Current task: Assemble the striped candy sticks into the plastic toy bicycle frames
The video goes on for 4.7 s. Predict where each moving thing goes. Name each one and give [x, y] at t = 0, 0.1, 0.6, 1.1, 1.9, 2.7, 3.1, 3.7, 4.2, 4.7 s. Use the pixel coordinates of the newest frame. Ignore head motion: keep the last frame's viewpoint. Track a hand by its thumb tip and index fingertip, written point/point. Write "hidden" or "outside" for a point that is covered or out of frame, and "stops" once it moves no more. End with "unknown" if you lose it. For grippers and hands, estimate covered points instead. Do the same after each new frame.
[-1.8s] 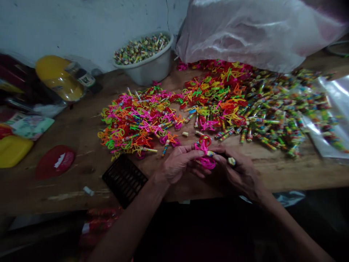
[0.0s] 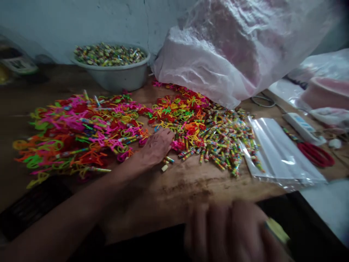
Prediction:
striped candy stick: [277, 231] [218, 182] [178, 161] [176, 174] [167, 186] [169, 190] [171, 194] [169, 199] [170, 201] hidden
pink toy bicycle with red wheels: [177, 145] [176, 139] [156, 169] [153, 165] [160, 193] [161, 199] [162, 204] [161, 208] [163, 211] [61, 125]
left hand: [170, 144]/[172, 143] [169, 141]/[171, 140] [159, 171]/[158, 172] [160, 164]/[163, 167] [162, 187]/[166, 190] [165, 192]/[167, 199] [167, 197]/[170, 201] [167, 201]/[169, 204] [168, 203]/[168, 206] [71, 132]/[72, 121]
right hand: [212, 220]/[190, 201] [198, 187]/[187, 183] [169, 165]/[169, 157] [163, 173]/[160, 174] [172, 189]/[166, 180] [174, 193]/[171, 189] [177, 196]/[174, 192] [176, 204]/[173, 202] [175, 205]/[172, 202] [179, 182]/[175, 175]

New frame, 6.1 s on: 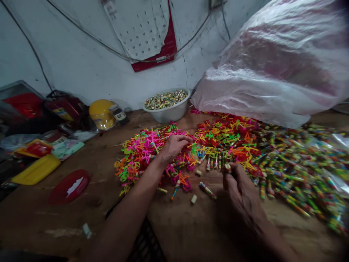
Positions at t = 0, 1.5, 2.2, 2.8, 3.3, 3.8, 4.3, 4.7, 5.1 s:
green toy bicycle: [193, 148] [213, 193] [223, 199] [229, 208] [179, 165] hidden hidden hidden hidden
striped candy stick: [227, 167] [220, 197] [230, 204] [235, 210] [191, 170] hidden hidden hidden hidden
yellow toy bicycle with blue wheel: [205, 152] [205, 152] [205, 152] [205, 152] [205, 152] [205, 152] [210, 159] [192, 155] [192, 166]
left hand: [188, 143]/[193, 142] [213, 193]/[216, 195] [225, 201]/[227, 206] [233, 208]/[234, 216] [182, 164]/[176, 159] [155, 132]/[155, 125] [214, 160]/[211, 160] [193, 157]/[193, 159] [188, 166]/[188, 165]
right hand: [225, 172]/[222, 169] [227, 204]/[221, 197] [237, 211]/[228, 201] [245, 218]/[232, 209] [234, 203]/[228, 189] [217, 156]/[215, 156] [218, 162]/[214, 155] [216, 150]/[215, 153] [214, 148]/[215, 151]

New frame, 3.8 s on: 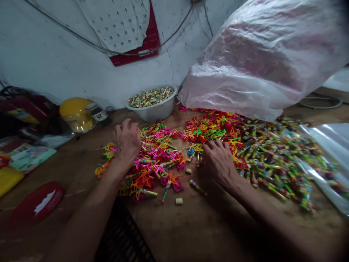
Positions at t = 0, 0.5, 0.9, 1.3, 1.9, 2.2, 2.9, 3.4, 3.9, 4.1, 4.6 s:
yellow toy bicycle with blue wheel: [194, 150] [200, 157] [182, 155] [182, 166] [200, 183] [204, 187] [217, 195] [141, 141] [139, 145] stops
striped candy stick: hidden hidden hidden [194, 146] [206, 185] [211, 191] [221, 199] [148, 147] hidden hidden hidden
striped candy stick: [198, 188] [198, 188] [198, 188] [198, 188] [198, 188] [198, 188] [198, 188] [198, 188] [197, 185] [209, 181] [215, 186]
left hand: [141, 133]/[140, 125] [204, 158]/[201, 158] [182, 157]/[183, 159] [178, 167]/[178, 166] [198, 186]/[202, 188] [203, 191]/[207, 195] [222, 200]/[224, 201] [145, 142]/[143, 144] [142, 135]/[140, 125] [183, 140]/[185, 141] [218, 145]/[220, 140]
right hand: [206, 154]/[205, 153] [208, 159]/[203, 153] [205, 147]/[205, 150] [203, 145]/[204, 148] [213, 191]/[207, 184] [219, 201]/[212, 194] [230, 208]/[225, 204] [221, 193]/[215, 187] [202, 189]/[202, 192] [214, 189]/[209, 183] [222, 198]/[217, 183]

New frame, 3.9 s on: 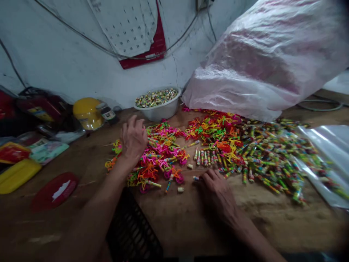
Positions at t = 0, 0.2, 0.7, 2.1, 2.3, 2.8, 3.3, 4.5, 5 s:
orange toy bicycle with green wheel: hidden hidden hidden [220, 182] [216, 181] [217, 191] [215, 197] hidden hidden
striped candy stick: [197, 178] [208, 175] [214, 179] [226, 181] [222, 178] [221, 189] [217, 193] hidden hidden
left hand: [149, 131]/[147, 123] [186, 137]/[187, 138] [217, 142]/[219, 138] [221, 179]/[221, 182] [216, 178]/[219, 180] [217, 186]/[224, 187] [217, 192]/[220, 192] [178, 134]/[179, 134] [184, 134]/[185, 134]
right hand: [201, 181]/[202, 184] [212, 181]/[208, 176] [220, 190]/[215, 176] [228, 188]/[226, 178] [228, 187]/[225, 177] [226, 191]/[221, 185] [225, 200]/[220, 194] [204, 158]/[200, 154] [209, 158]/[206, 152]

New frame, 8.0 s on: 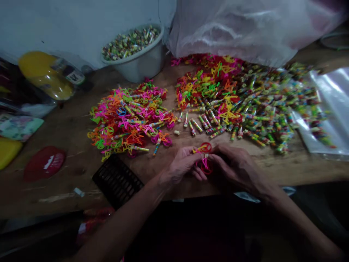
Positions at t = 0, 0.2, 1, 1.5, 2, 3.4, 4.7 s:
pink toy bicycle with yellow handlebar: [205, 157] [184, 139] hidden hidden hidden hidden hidden
striped candy stick: [207, 156] [194, 137] hidden hidden hidden hidden hidden
orange toy bicycle with magenta wheel: hidden hidden hidden hidden hidden [190, 95] [197, 146]
striped candy stick: hidden hidden hidden hidden [206, 116] [202, 91] [201, 144]
left hand: [212, 156]/[208, 159] [184, 132]/[182, 138] [126, 73]/[129, 68] [166, 92]/[166, 92] [148, 96]/[150, 92] [97, 80]/[92, 69] [195, 145]/[201, 147]
right hand: [213, 158]/[209, 161] [210, 148]/[206, 137] [188, 122]/[186, 121] [192, 132]/[185, 129] [197, 119]/[197, 113] [195, 94]/[195, 98] [205, 144]/[201, 142]

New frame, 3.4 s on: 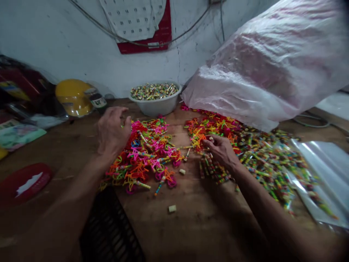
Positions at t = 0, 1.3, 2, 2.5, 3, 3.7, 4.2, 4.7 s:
orange toy bicycle with magenta wheel: [201, 140] [209, 195] [209, 208] [204, 201] [132, 125] hidden hidden hidden
striped candy stick: [211, 139] [213, 192] [213, 204] [216, 199] hidden hidden hidden hidden
left hand: [132, 119]/[130, 110] [208, 194]/[213, 196] [210, 208]/[210, 209] [204, 191]/[197, 193] [135, 124]/[129, 111] [192, 149]/[190, 148] [200, 145]/[193, 144] [195, 143]/[193, 138]
right hand: [206, 140]/[204, 142] [217, 194]/[212, 190] [219, 205]/[214, 203] [216, 200]/[209, 193] [202, 174]/[197, 173] [213, 186]/[209, 178] [216, 189]/[208, 180] [221, 178]/[218, 163]

